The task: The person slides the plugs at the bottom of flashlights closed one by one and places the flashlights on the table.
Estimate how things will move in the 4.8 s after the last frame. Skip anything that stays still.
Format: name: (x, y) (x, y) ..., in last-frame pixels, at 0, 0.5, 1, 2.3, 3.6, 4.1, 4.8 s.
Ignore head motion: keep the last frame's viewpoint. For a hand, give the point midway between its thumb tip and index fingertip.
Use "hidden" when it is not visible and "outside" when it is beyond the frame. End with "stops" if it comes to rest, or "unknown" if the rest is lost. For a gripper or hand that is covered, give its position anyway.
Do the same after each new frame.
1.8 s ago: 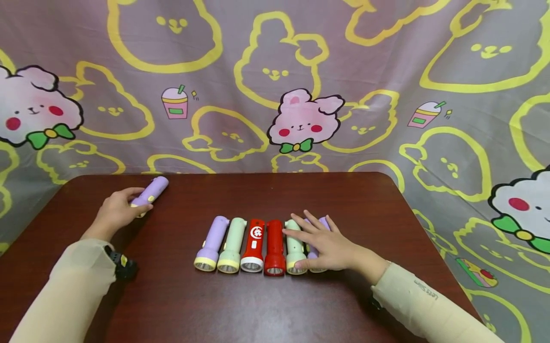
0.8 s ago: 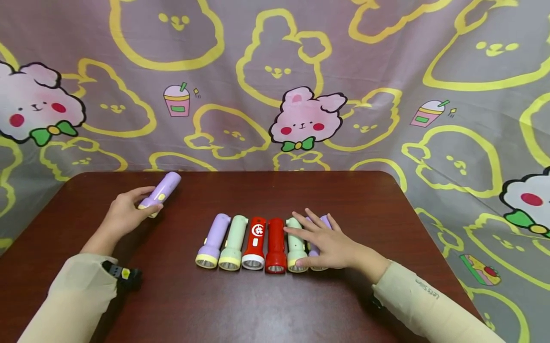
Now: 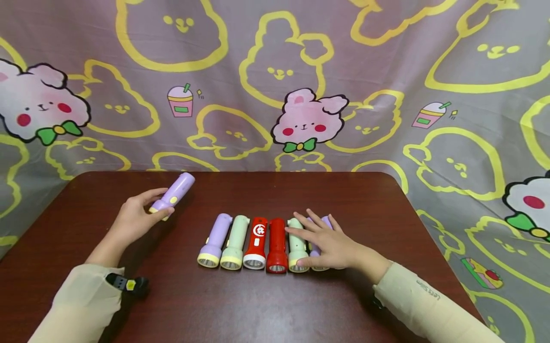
purple flashlight with yellow rim: (173, 194) (180, 198) (184, 200) (204, 206) (242, 219) (249, 221) (256, 223)
left hand: (169, 200) (175, 204) (181, 206) (200, 212) (235, 224) (244, 229) (249, 231)

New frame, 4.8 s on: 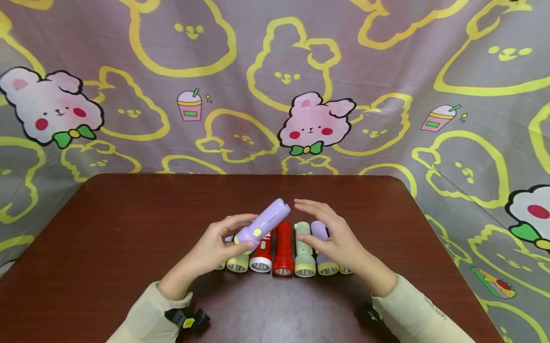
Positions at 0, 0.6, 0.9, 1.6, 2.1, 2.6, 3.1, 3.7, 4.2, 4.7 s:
purple flashlight with yellow rim: (262, 225) (269, 231) (271, 234) (272, 232) (275, 232) (274, 237) stops
left hand: (256, 233) (261, 239) (264, 243) (268, 239) (272, 238) (273, 242) stops
right hand: (297, 224) (290, 225) (291, 225) (291, 226) (292, 223) (285, 223) (283, 221) (282, 221) stops

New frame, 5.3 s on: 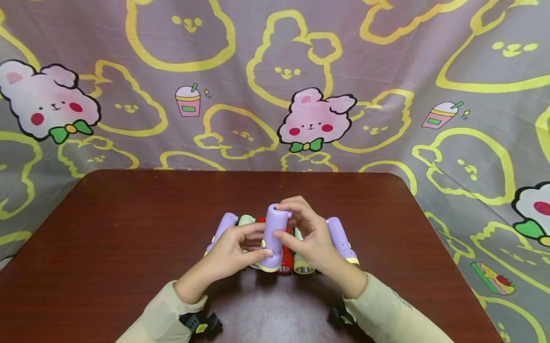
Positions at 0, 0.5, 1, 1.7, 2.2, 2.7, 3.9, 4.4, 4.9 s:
purple flashlight with yellow rim: (273, 237) (269, 236) (262, 240) (237, 235) (214, 230) (200, 226) (201, 231) stops
left hand: (273, 242) (270, 240) (260, 245) (236, 239) (214, 233) (199, 229) (199, 234) stops
right hand: (274, 221) (269, 221) (257, 227) (238, 222) (217, 214) (204, 208) (210, 210) (212, 212) (214, 215)

